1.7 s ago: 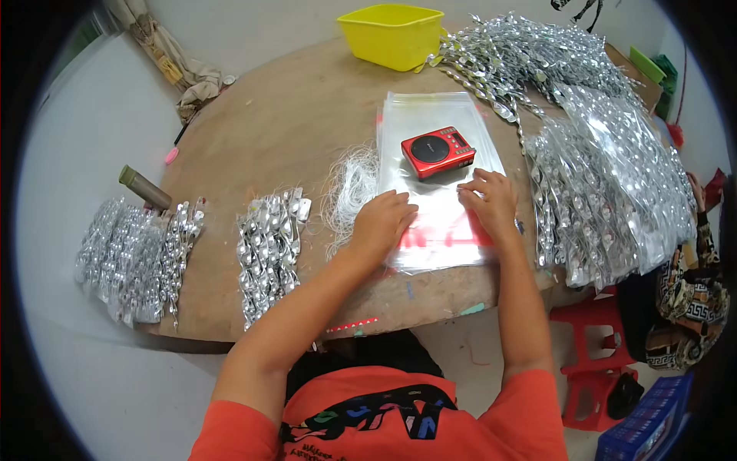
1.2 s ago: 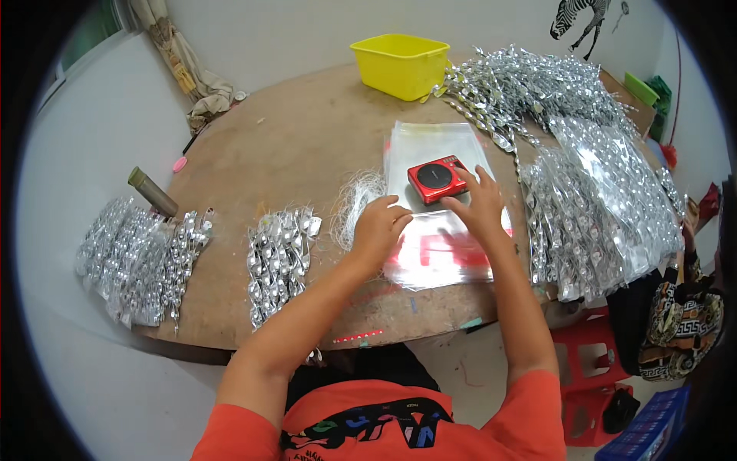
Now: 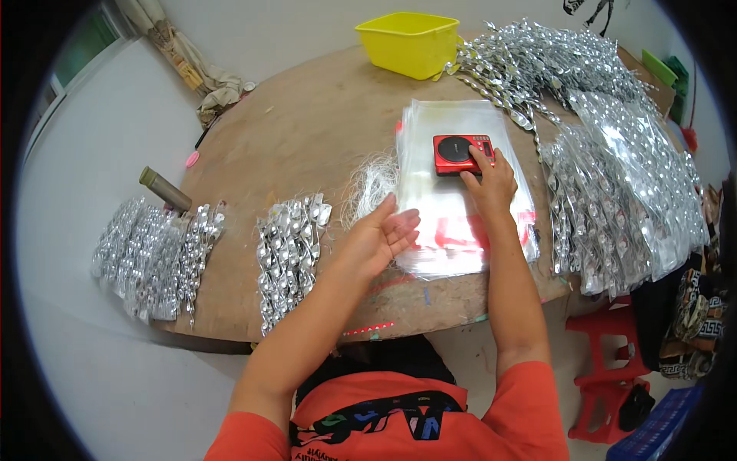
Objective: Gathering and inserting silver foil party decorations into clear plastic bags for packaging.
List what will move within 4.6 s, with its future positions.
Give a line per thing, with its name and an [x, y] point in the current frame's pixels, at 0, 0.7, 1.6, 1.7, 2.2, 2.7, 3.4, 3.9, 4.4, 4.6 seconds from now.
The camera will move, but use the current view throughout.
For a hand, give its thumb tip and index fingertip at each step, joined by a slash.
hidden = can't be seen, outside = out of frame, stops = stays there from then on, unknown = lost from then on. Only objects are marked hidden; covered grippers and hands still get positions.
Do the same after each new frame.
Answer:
clear plastic bag: [443, 196] [352, 208] [295, 238] [300, 239] [290, 249] [300, 255] [278, 261] [221, 315] [238, 373] [201, 380]
left hand: [393, 203]/[397, 203] [295, 168]/[307, 172] [263, 282]/[271, 286] [270, 282]/[278, 286] [286, 306]/[282, 288] [282, 327]/[272, 305] [263, 332]/[219, 297] outside [208, 413]/[197, 402] [134, 397]/[127, 396]
right hand: [463, 175]/[471, 147] [469, 169]/[476, 146] [312, 293]/[288, 275] [308, 300]/[284, 284] [310, 290]/[290, 271] [309, 259]/[300, 252] [274, 326]/[272, 280] [217, 344]/[201, 342] [248, 415]/[236, 416] [198, 379]/[177, 372]

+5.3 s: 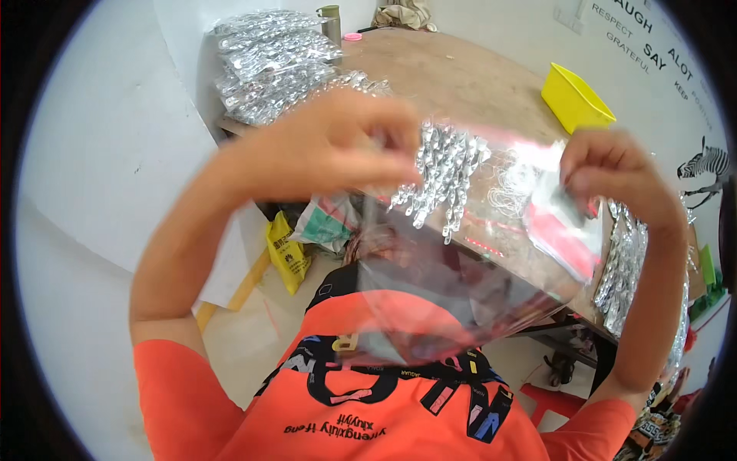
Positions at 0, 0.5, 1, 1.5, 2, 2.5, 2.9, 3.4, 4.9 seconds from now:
clear plastic bag: [466, 248] [430, 317] [426, 279] [433, 274] [431, 280] [412, 315] [382, 322] [379, 285] [384, 263]
left hand: [413, 177]/[394, 162] [412, 282]/[406, 270] [418, 163]/[411, 139] [442, 189]/[431, 155] [436, 173]/[425, 149] [456, 284]/[477, 255] [391, 280]/[390, 270] [369, 247]/[365, 241] [375, 220]/[367, 217]
right hand: [574, 182]/[570, 179] [480, 273]/[476, 273] [478, 228]/[476, 221] [463, 223]/[463, 211] [483, 224]/[484, 224] [472, 289]/[477, 288] [439, 291]/[443, 288] [442, 274]/[441, 271] [461, 255]/[460, 251]

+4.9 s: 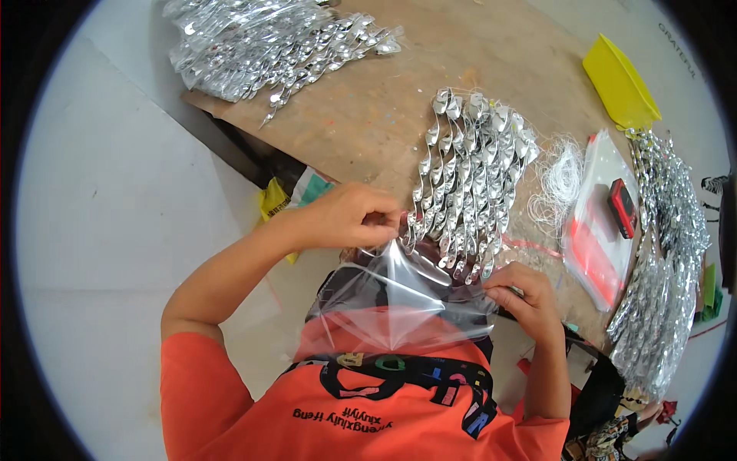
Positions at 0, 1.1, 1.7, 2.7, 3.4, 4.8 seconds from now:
clear plastic bag: [397, 300] [428, 252] [449, 194] [446, 242] [464, 263] [394, 252]
left hand: [388, 241]/[377, 235] [425, 166]/[422, 163] [433, 139]/[431, 134] [434, 136]/[432, 136] [429, 135]/[428, 134] [363, 185]/[367, 152]
right hand: [490, 294]/[489, 287] [522, 203]/[519, 201] [554, 133]/[552, 122] [491, 320]/[528, 261] [562, 169]/[557, 158] [497, 131]/[491, 120]

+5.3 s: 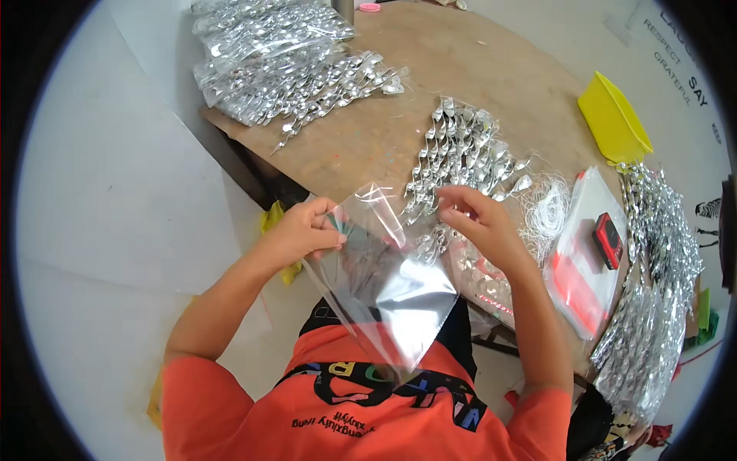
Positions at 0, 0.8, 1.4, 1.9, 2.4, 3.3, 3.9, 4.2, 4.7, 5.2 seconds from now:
clear plastic bag: [383, 280] [364, 306] [372, 290] [372, 290] [372, 290] [372, 290] hidden hidden hidden hidden
bunch of silver foil spirals: [461, 167] [461, 167] [461, 167] [466, 181] [460, 194] [463, 199] [468, 193] [468, 195] [462, 196] [467, 191]
left hand: [344, 236]/[343, 222] [369, 245]/[383, 225] [384, 199]/[383, 170] [455, 175]/[446, 146] [458, 191]/[448, 158] [459, 199]/[452, 166] [462, 201]/[459, 169] [462, 199]/[460, 167] [458, 217]/[461, 212] [450, 229]/[454, 221]
right hand: [446, 218]/[439, 193] [441, 269]/[438, 252] [490, 248]/[503, 225] [481, 183]/[503, 169] [489, 191]/[505, 173] [434, 315]/[427, 301] [421, 324]/[410, 311] [444, 305]/[434, 298] [432, 293]/[427, 259] [424, 297]/[414, 269]

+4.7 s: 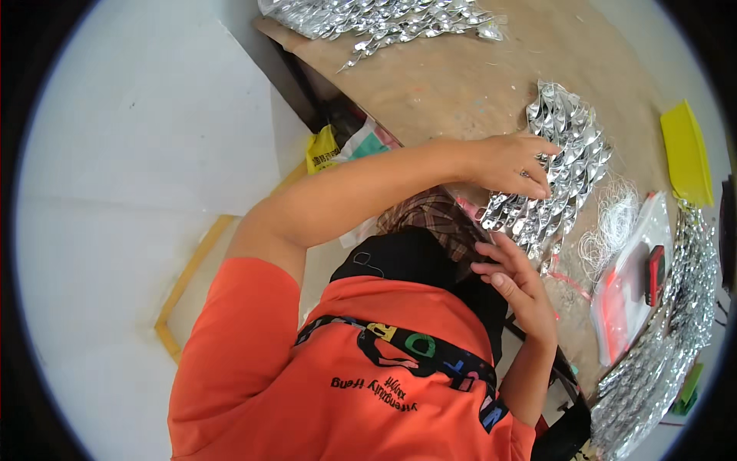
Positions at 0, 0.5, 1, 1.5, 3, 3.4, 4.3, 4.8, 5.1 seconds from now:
bunch of silver foil spirals: [553, 179] [558, 174] [563, 175] [558, 175] [555, 189] [556, 184] [537, 174] [552, 185] [545, 180]
left hand: [543, 200]/[544, 193] [529, 209]/[534, 201] [529, 203]/[554, 166] [545, 200]/[556, 158] [546, 197]/[559, 158] [547, 211]/[563, 172] [597, 169]/[597, 163] [551, 159]/[563, 131] [508, 187]/[518, 148]
right hand: [494, 277]/[495, 234] [485, 280]/[481, 242] [558, 255]/[570, 229] [569, 199]/[583, 181] [569, 236]/[584, 216] [556, 219]/[574, 199] [532, 216]/[559, 195] [547, 225]/[572, 204] [479, 268]/[519, 231]

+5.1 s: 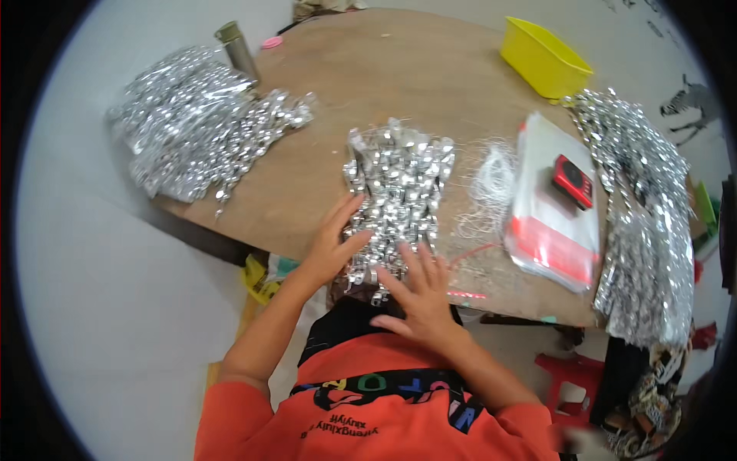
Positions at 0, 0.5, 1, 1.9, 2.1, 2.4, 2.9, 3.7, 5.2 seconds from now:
clear plastic bag: hidden [547, 205] [547, 205] [550, 203] [551, 201] [549, 203] [564, 195] [571, 156] [296, 209]
left hand: [364, 234]/[357, 199] [352, 235]/[352, 205] [343, 212]/[344, 193] [449, 302]/[461, 288] [457, 305]/[469, 292] [455, 306]/[464, 293] [459, 304]/[470, 291] [473, 299]/[480, 257] [255, 232]/[255, 220]
right hand: [382, 305]/[386, 260] [499, 241]/[511, 219] [545, 239]/[556, 220] [545, 232]/[554, 224] [553, 223]/[558, 222] [564, 215]/[564, 218] [599, 182]/[595, 183] [587, 169]/[587, 169] [593, 168]/[578, 175]

